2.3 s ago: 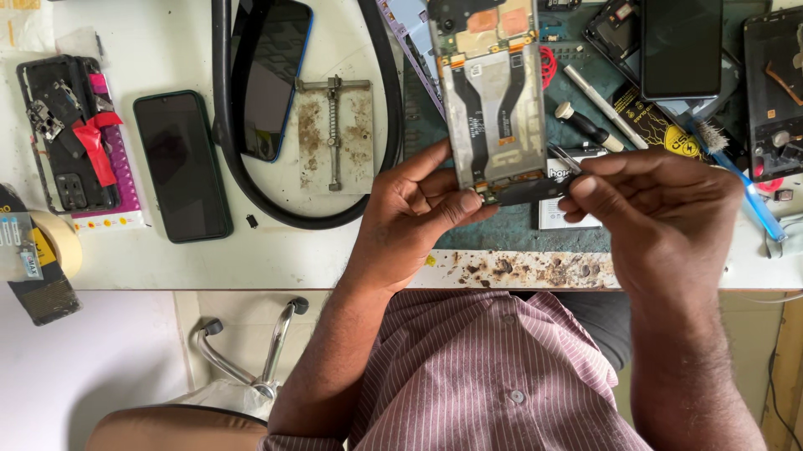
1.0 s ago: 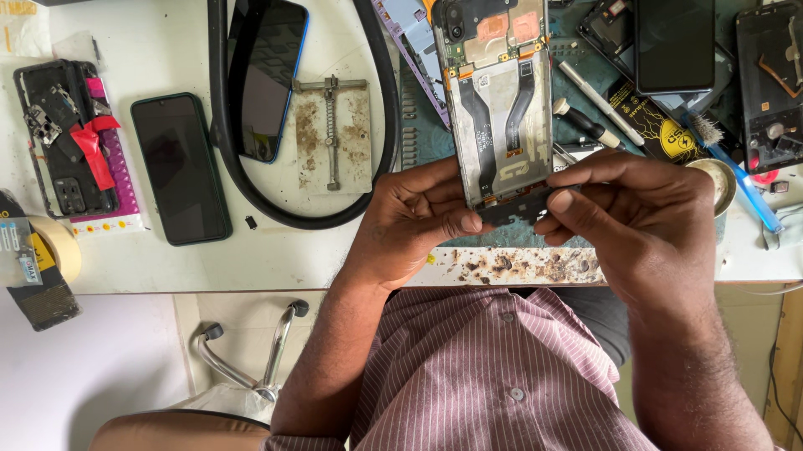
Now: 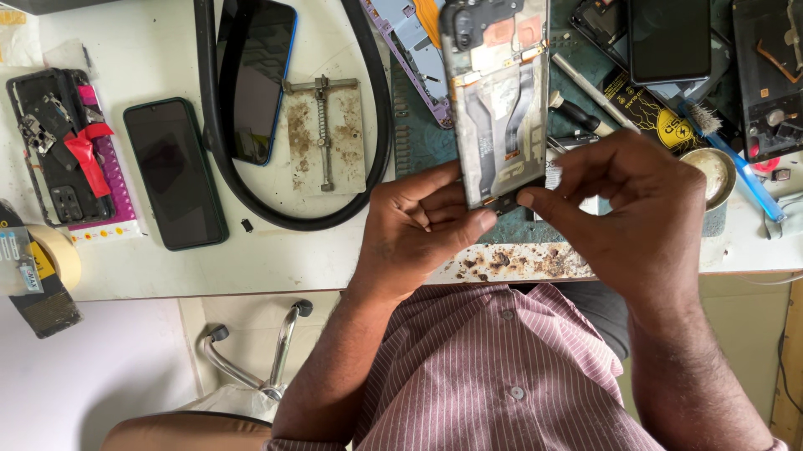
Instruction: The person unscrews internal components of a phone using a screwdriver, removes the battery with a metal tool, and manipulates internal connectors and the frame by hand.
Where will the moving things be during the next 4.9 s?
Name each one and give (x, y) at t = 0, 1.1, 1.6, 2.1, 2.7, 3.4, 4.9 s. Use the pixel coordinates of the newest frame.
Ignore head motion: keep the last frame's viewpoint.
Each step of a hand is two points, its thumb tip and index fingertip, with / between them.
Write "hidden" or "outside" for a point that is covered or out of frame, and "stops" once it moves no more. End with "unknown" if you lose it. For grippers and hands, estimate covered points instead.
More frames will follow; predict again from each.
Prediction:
opened phone chassis: (499, 106) (490, 102) (503, 105) (495, 97) (485, 104) (431, 96) (389, 94)
metal tweezers: (557, 147) (581, 142) (574, 144) (567, 146) (566, 148) (583, 166) (586, 149)
left hand: (486, 220)/(484, 163) (492, 207)/(478, 158) (475, 204)/(484, 150) (482, 207)/(481, 154) (486, 207)/(475, 168) (448, 191)/(435, 153) (418, 177)/(401, 142)
right hand: (535, 195)/(556, 165) (531, 204)/(543, 170) (541, 190)/(555, 164) (531, 193)/(545, 170) (521, 200)/(531, 181) (589, 184)/(603, 165) (532, 195)/(531, 202)

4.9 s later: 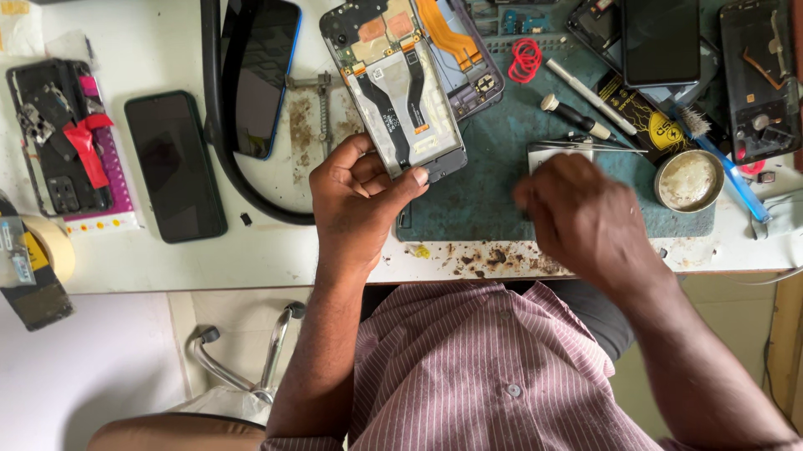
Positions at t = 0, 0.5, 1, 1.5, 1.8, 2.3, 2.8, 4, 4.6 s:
opened phone chassis: (394, 90) (387, 94) (389, 95) (405, 86) (444, 85) (439, 85) (444, 97) (458, 102) (460, 113)
white phone battery: (552, 163) (552, 163) (552, 163) (552, 163) (552, 163) (552, 163) (552, 163) (552, 163) (558, 181)
metal tweezers: (587, 147) (593, 146) (596, 155) (598, 163) (598, 163) (598, 163) hidden (635, 138) (708, 151)
black screwdriver with white cap: (578, 119) (578, 119) (578, 119) (578, 119) (578, 119) (578, 119) (569, 89) (578, 121) (578, 121)
left hand: (421, 173)/(404, 138) (413, 177)/(397, 142) (413, 180)/(398, 148) (426, 178)/(410, 145) (452, 180)/(440, 145) (448, 180)/(436, 146) (455, 185)/(443, 153) (462, 190)/(451, 157) (461, 194)/(453, 163)
right hand: (531, 194)/(530, 201) (497, 152)/(506, 148) (492, 153)/(503, 147) (712, 123)/(726, 133) (766, 125)/(760, 127) (771, 107)/(774, 103) (560, 114)/(564, 116) (553, 202)/(559, 176) (527, 201)/(596, 141)

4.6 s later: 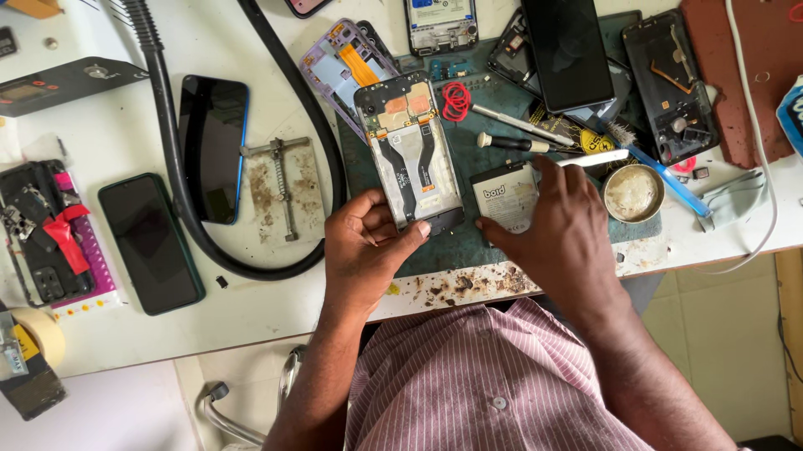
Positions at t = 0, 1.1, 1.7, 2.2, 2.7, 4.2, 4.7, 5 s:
opened phone chassis: (409, 153) (455, 164) (457, 172) (460, 172) (470, 179) (484, 193) (487, 193) (491, 197)
white phone battery: (508, 200) (461, 196) (456, 197) (459, 193) (468, 201) (470, 218) (473, 219) (476, 221)
left hand: (422, 225)/(412, 198) (455, 251)/(443, 217) (451, 250)/(442, 209) (446, 236)/(445, 207) (452, 245)/(451, 224) (446, 244)/(447, 231) (449, 246)/(450, 233) (448, 248)/(449, 238)
right hand: (488, 222)/(538, 158) (481, 190)/(480, 167) (473, 196)/(496, 177) (474, 203)/(488, 155) (479, 213)/(488, 175) (506, 191)/(513, 166) (511, 190)/(516, 166) (512, 192)/(514, 165)

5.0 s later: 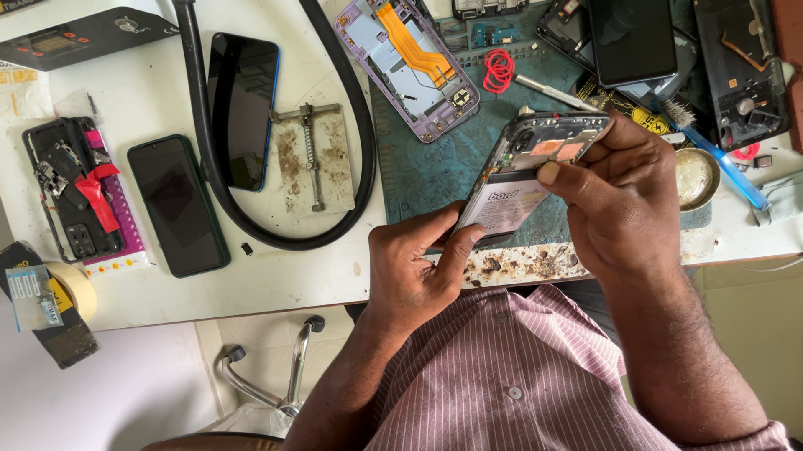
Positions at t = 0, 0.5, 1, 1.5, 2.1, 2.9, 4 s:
opened phone chassis: (527, 175) (518, 174) (519, 168) (499, 155) (504, 149) (493, 142) (459, 146)
white phone battery: (511, 200) (507, 199) (510, 193) (498, 173) (504, 171) (495, 164) (471, 159)
left hand: (476, 228)/(478, 216) (477, 227)/(478, 211) (486, 224)/(486, 218) (476, 207)/(481, 195) (486, 233)/(487, 195) (484, 227)/(479, 182) (492, 212)/(473, 165)
right hand: (551, 171)/(556, 140) (547, 164)/(551, 137) (544, 167)/(543, 137) (519, 202)/(519, 164) (529, 211)/(524, 166) (529, 223)/(526, 170) (532, 203)/(521, 185)

